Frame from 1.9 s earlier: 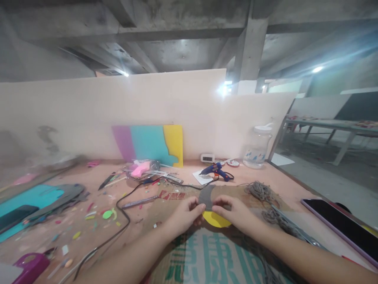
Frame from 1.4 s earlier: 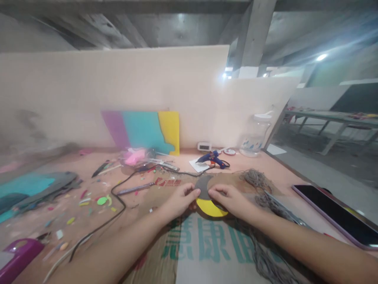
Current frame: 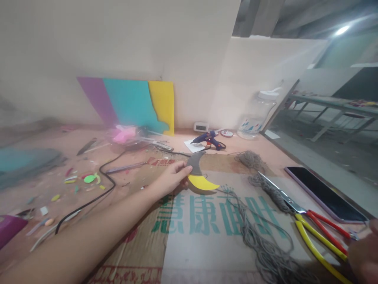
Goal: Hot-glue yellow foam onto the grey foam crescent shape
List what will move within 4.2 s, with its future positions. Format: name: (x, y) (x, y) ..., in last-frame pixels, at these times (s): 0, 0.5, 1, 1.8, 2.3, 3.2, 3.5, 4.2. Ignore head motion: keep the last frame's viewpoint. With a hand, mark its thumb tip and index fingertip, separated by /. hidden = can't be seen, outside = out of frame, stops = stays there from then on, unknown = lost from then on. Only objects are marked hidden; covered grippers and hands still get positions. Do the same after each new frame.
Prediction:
loose grey yarn: (263, 245) (263, 245) (264, 248) (261, 244) (260, 241) (271, 257) stops
left hand: (195, 167)/(189, 173) (195, 167)/(189, 174) (194, 167)/(190, 173) (197, 172)/(193, 175) (199, 175)/(192, 180) (197, 172)/(192, 179) stops

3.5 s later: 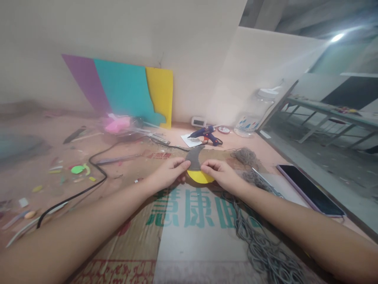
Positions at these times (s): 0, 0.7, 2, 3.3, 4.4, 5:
left hand: (193, 162)/(187, 172) (193, 164)/(186, 170) (198, 169)/(194, 156) (190, 162)/(187, 168) (190, 162)/(188, 171) (184, 160)/(182, 170)
right hand: (199, 168)/(202, 173) (200, 167)/(203, 172) (198, 173)/(202, 174) (203, 168)/(205, 174) (228, 149)/(231, 153) (204, 136)/(206, 142)

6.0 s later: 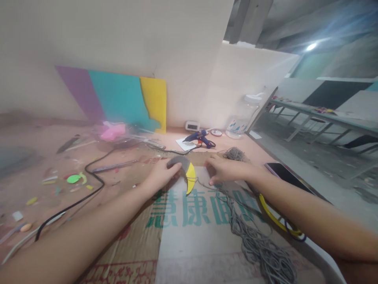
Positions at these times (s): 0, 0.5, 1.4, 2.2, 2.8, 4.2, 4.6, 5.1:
blue hot glue gun: (199, 137) (199, 137) (200, 134) (217, 165) (210, 169) (211, 170) (213, 168) (214, 167)
right hand: (211, 182)/(207, 168) (204, 163)/(206, 165) (200, 142)/(202, 141) (212, 170)/(212, 175) (206, 177)/(214, 177) (206, 175)/(216, 178) (206, 175)/(215, 176) (207, 173)/(212, 176)

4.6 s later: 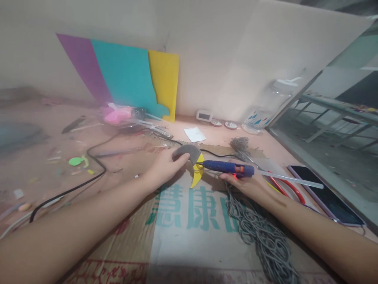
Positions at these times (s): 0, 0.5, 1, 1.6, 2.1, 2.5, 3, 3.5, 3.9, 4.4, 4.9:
blue hot glue gun: (232, 168) (232, 167) (233, 164) (234, 162) (235, 160) (256, 139) (225, 121) (215, 126) (209, 130) stops
right hand: (218, 173)/(228, 176) (220, 171)/(224, 175) (221, 170)/(224, 170) (223, 167)/(224, 168) (224, 164)/(225, 166) (249, 146)/(235, 152) (219, 130)/(219, 130) unknown

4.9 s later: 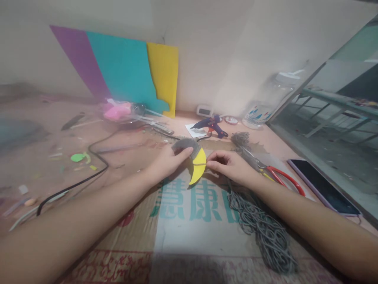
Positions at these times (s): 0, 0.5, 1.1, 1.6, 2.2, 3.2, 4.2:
grey and yellow foam crescent: (198, 155) (200, 161) (203, 164) (204, 167) (205, 159) (202, 165) (201, 164)
left hand: (192, 149)/(193, 153) (196, 156)/(196, 161) (200, 160)/(199, 164) (201, 162)/(197, 169) (203, 171)/(200, 170) (203, 164)/(193, 170) (201, 157)/(196, 165)
right hand: (205, 163)/(207, 166) (210, 155)/(211, 158) (210, 157)/(210, 159) (207, 161)/(209, 166) (211, 154)/(212, 160) (207, 160)/(210, 167) (209, 159)/(209, 164)

